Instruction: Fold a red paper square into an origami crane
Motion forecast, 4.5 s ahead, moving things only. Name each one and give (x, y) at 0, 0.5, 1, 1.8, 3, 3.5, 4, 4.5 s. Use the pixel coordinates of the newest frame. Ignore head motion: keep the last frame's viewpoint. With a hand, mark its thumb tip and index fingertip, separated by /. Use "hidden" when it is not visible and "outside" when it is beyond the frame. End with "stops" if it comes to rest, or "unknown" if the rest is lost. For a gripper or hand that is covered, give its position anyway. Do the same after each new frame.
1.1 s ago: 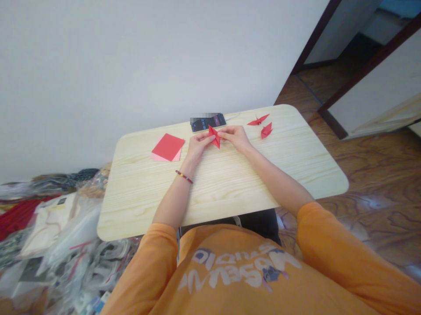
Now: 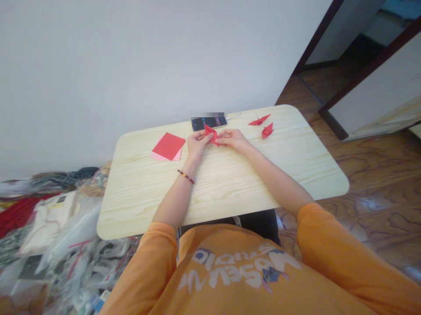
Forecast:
red origami crane: (212, 135) (210, 134) (210, 134) (209, 133) (216, 140) (218, 143) stops
left hand: (214, 134)/(210, 132) (212, 133)/(209, 133) (211, 133)/(207, 132) (211, 132)/(207, 132) (219, 139)/(217, 138) (221, 144)/(218, 144) stops
right hand: (213, 142)/(218, 138) (213, 143)/(217, 140) (214, 144)/(217, 140) (214, 144)/(216, 139) (216, 136)/(219, 135) (218, 135)/(218, 136) stops

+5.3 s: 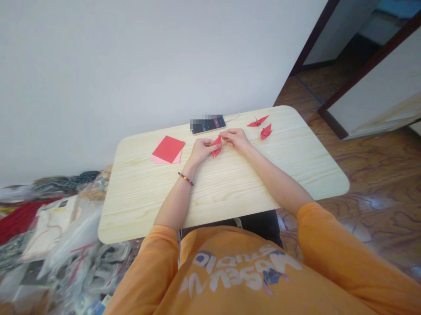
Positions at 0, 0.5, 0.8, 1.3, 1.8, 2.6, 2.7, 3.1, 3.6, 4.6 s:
left hand: (223, 145)/(219, 148) (222, 145)/(219, 148) (222, 145)/(218, 148) (221, 145)/(218, 148) (221, 145)/(218, 148) (221, 144)/(218, 147) (221, 144)/(218, 147) (221, 144)/(218, 148) (220, 142)/(217, 145) (216, 138)/(214, 140)

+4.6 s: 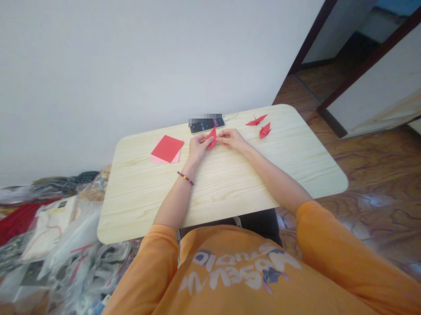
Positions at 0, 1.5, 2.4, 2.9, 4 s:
red origami crane: (212, 138) (212, 137) (205, 134) (203, 133) (214, 137)
left hand: (215, 137)/(213, 139) (216, 137)/(211, 133) (206, 131)/(201, 131) (204, 130)/(200, 132) (210, 132)/(210, 133)

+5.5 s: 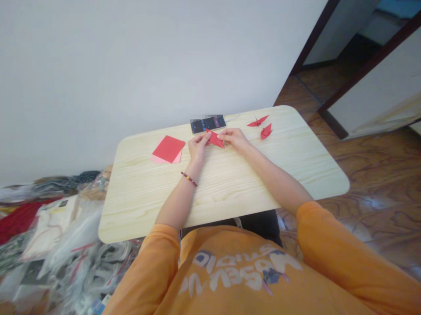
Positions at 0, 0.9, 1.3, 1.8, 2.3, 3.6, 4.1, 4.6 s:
left hand: (211, 133)/(210, 134) (209, 131)/(208, 133) (216, 137)/(213, 135) (217, 136)/(214, 135) (217, 136)/(214, 137) (218, 138)/(215, 137) (215, 133)/(214, 135) (214, 133)/(213, 135)

